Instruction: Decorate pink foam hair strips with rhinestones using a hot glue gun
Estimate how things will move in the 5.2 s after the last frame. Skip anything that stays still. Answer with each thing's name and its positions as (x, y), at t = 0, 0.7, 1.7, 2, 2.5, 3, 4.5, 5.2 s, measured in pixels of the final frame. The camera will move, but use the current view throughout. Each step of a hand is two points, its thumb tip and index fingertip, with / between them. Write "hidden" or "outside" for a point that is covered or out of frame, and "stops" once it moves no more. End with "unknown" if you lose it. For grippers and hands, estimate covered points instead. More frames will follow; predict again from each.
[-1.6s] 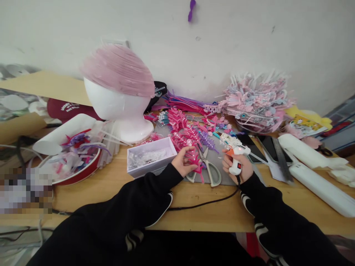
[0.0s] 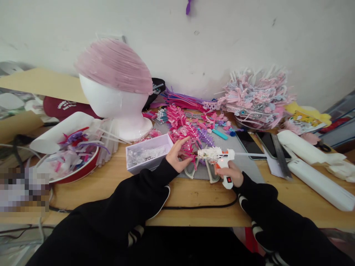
white hot glue gun: (221, 158) (234, 150) stops
pink curly foam hair strip: (189, 149) (189, 151) (193, 155) stops
left hand: (192, 160)/(189, 138) (194, 161)/(190, 139) (196, 166)/(194, 145) (196, 166)/(194, 146) (195, 164)/(193, 143) stops
right hand: (217, 170)/(217, 175) (225, 153)/(233, 164) (205, 141)/(206, 144) (206, 144)/(207, 142) (202, 148)/(201, 144) (202, 148)/(200, 143) (197, 154)/(192, 152) (194, 157)/(192, 158)

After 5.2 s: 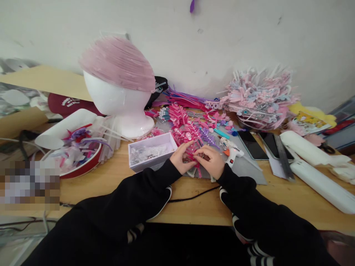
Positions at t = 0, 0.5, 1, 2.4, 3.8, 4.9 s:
pink curly foam hair strip: (192, 152) (192, 154) (192, 185) (190, 193) (190, 194) (189, 188)
left hand: (197, 163)/(193, 141) (201, 165)/(194, 143) (201, 172)/(206, 170) (201, 182)/(209, 177) (201, 183)/(210, 178) (200, 177)/(204, 176)
right hand: (195, 156)/(194, 157) (206, 142)/(203, 142) (170, 144)/(167, 148) (167, 158)/(163, 160) (165, 159)/(160, 163) (157, 162)/(161, 163)

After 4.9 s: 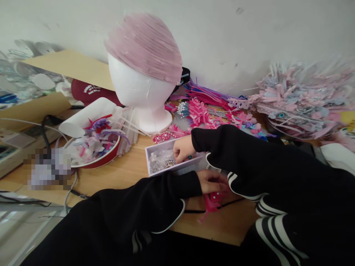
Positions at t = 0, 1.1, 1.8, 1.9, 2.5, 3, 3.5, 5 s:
white hot glue gun: hidden (260, 157) (270, 169) (260, 171) (256, 172) (257, 171) hidden (276, 166)
pink curly foam hair strip: (214, 199) (207, 148) stops
lavender box of rhinestones: (172, 157) (163, 149) stops
left hand: (228, 189)/(232, 189) (213, 162)/(210, 141) (210, 156)/(205, 133) (211, 157)/(205, 132) (211, 158)/(206, 133) (210, 157)/(205, 133) (210, 156)/(205, 133) (213, 156)/(206, 134)
right hand: (178, 165)/(181, 166) (248, 161)/(261, 174) (249, 173)/(244, 173) (243, 176)/(240, 180) (240, 177)/(241, 183) (239, 175)/(240, 180) unknown

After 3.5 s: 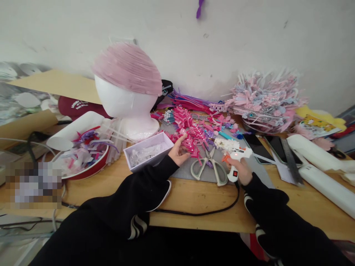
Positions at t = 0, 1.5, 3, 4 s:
left hand: (192, 155)/(187, 135) (194, 154)/(188, 135) (194, 154)/(189, 137) (196, 158)/(192, 140)

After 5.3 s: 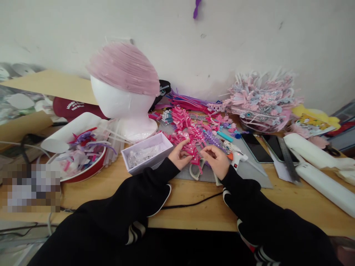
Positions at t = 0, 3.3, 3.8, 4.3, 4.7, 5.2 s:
pink curly foam hair strip: (192, 151) hidden hidden (199, 200) (200, 199) (200, 194)
lavender box of rhinestones: (147, 153) (154, 165) (154, 164) (154, 163) stops
right hand: (201, 152)/(201, 154) (162, 169)/(160, 174) (162, 168)/(157, 173) (161, 169)/(159, 174) (162, 169)/(162, 171) (160, 166)/(161, 169)

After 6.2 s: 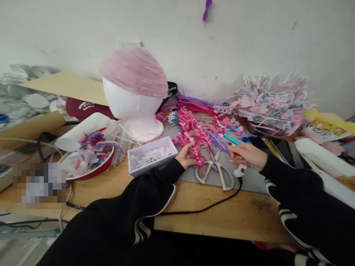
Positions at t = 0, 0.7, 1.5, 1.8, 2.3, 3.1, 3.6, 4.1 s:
white hot glue gun: (242, 160) (247, 154) (241, 164) (235, 169) (236, 171) (247, 159) (251, 164) (251, 164)
left hand: (197, 163)/(195, 143) (199, 161)/(195, 141) (197, 156)/(189, 137) (197, 155)/(188, 136) (198, 156)/(188, 136) (200, 157)/(189, 136) (200, 156)/(190, 137) (201, 159)/(189, 137)
right hand: (226, 148)/(233, 158) (240, 161)/(246, 169) (232, 174)/(230, 174) (226, 180)/(227, 182) (226, 181)/(230, 183) (237, 160)/(243, 173) (220, 154)/(220, 149) (209, 154)/(208, 153)

